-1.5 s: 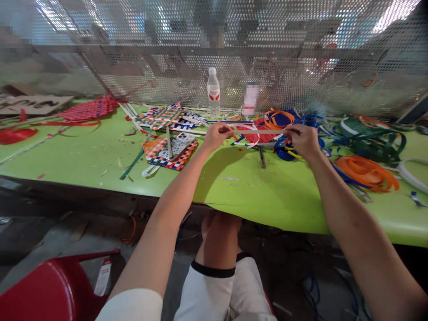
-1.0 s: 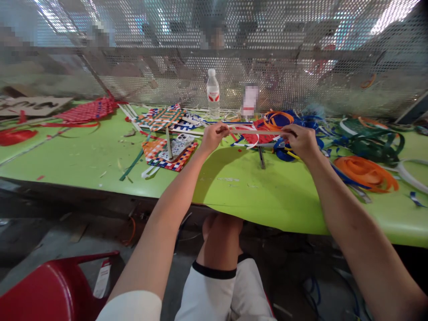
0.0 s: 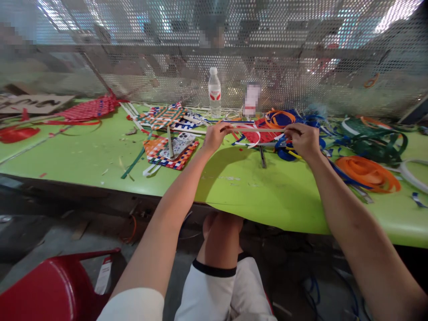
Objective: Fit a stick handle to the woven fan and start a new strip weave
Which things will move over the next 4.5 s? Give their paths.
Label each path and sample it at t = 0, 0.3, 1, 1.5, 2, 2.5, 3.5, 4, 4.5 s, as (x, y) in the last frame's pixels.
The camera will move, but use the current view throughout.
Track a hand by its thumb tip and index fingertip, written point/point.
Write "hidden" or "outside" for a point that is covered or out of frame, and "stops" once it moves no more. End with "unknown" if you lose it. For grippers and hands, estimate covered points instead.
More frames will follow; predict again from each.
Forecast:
orange plastic strip: (258, 131) (258, 131) (257, 134) (254, 134) (253, 126) (233, 141) (245, 143) (247, 153) (235, 151)
white plastic strip: (258, 129) (258, 130) (257, 133) (254, 134) (253, 125) (237, 139) (237, 152) (258, 142) (259, 145)
left hand: (233, 129)/(233, 130) (233, 129)/(233, 133) (230, 131)/(230, 135) (228, 129)/(227, 135) (230, 119)/(231, 124) (230, 126)/(234, 127) (247, 134)/(247, 139) (258, 142)/(255, 149) (256, 144)/(253, 147)
right hand: (289, 131)/(283, 131) (289, 131)/(284, 131) (285, 133)/(279, 135) (278, 134)/(276, 137) (274, 131)/(272, 133) (247, 154)/(246, 153) (263, 135)/(268, 123) (256, 141)/(258, 145) (262, 144)/(263, 144)

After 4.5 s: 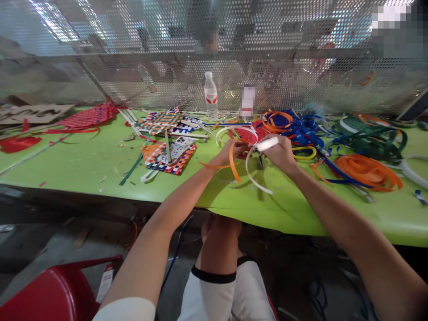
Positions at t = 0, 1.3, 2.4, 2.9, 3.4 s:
orange plastic strip: (233, 153) hidden (243, 151) (245, 151) hidden
white plastic strip: (256, 147) (261, 143) (255, 149) (256, 163) (242, 146)
right hand: (259, 146)/(260, 146) (255, 139)/(261, 146) (249, 155)/(250, 152) (250, 161)/(249, 163) (249, 154)/(251, 160)

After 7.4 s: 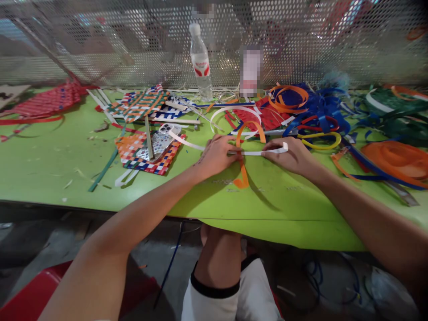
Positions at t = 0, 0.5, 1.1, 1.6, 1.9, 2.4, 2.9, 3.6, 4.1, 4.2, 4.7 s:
orange plastic strip: (241, 156) (239, 148) (239, 155) (238, 195) (233, 181) (230, 195) (233, 190) (234, 189) (235, 183) stops
white plastic strip: (245, 153) (246, 152) (243, 156) (245, 194) (242, 189) stops
left hand: (241, 155)/(242, 151) (241, 155)/(243, 154) (241, 163)/(245, 161) (239, 207)/(243, 193) (238, 200)/(238, 185) (237, 201)/(235, 182) (240, 202)/(236, 180) (237, 200)/(238, 186) (233, 195)/(237, 185) stops
right hand: (262, 152)/(264, 153) (260, 153)/(261, 152) (258, 160)/(258, 158) (265, 202)/(261, 199) (263, 200)/(259, 195) (264, 200)/(260, 195) (264, 200)/(259, 195) (262, 199)/(259, 194) (262, 200)/(259, 194) (261, 199)/(258, 194) (255, 181)/(257, 187)

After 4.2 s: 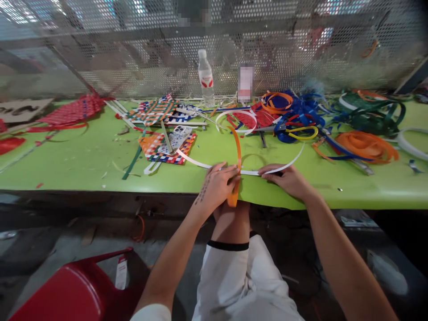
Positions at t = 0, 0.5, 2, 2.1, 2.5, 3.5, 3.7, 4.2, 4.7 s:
right hand: (260, 176)/(257, 174) (254, 163)/(256, 170) (240, 167)/(242, 168) (240, 167)/(243, 166) (241, 168)/(240, 170) (243, 176)/(238, 175) (243, 176)/(237, 176) (243, 177)/(237, 178) (243, 178)/(237, 179)

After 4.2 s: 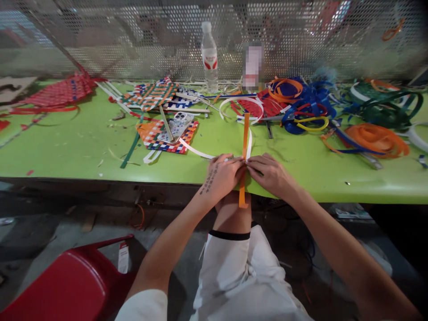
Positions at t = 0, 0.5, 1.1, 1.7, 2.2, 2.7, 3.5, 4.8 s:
slim metal utility knife: (270, 129) (270, 129) (270, 129) (270, 129) (270, 131) (274, 144) (263, 142) (259, 141)
right hand: (249, 168)/(242, 169) (248, 169)/(242, 171) (249, 168)/(245, 170) (250, 167)/(246, 168) (265, 128)/(270, 132) (269, 147)/(280, 153) (252, 146)/(252, 154) (249, 148)/(248, 153)

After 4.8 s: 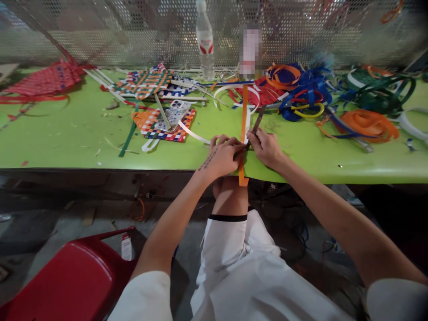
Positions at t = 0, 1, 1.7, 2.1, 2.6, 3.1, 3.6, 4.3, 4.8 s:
slim metal utility knife: (256, 127) (256, 126) (254, 128) (258, 127) (255, 127) (254, 128) (255, 126) (255, 126) (273, 123)
right hand: (247, 134)/(246, 140) (245, 136)/(244, 141) (244, 139)/(240, 143) (248, 135)/(244, 139) (245, 137)/(242, 140) (245, 138)/(242, 141) (246, 137)/(244, 137) (246, 139)/(243, 138) (260, 128)/(255, 134)

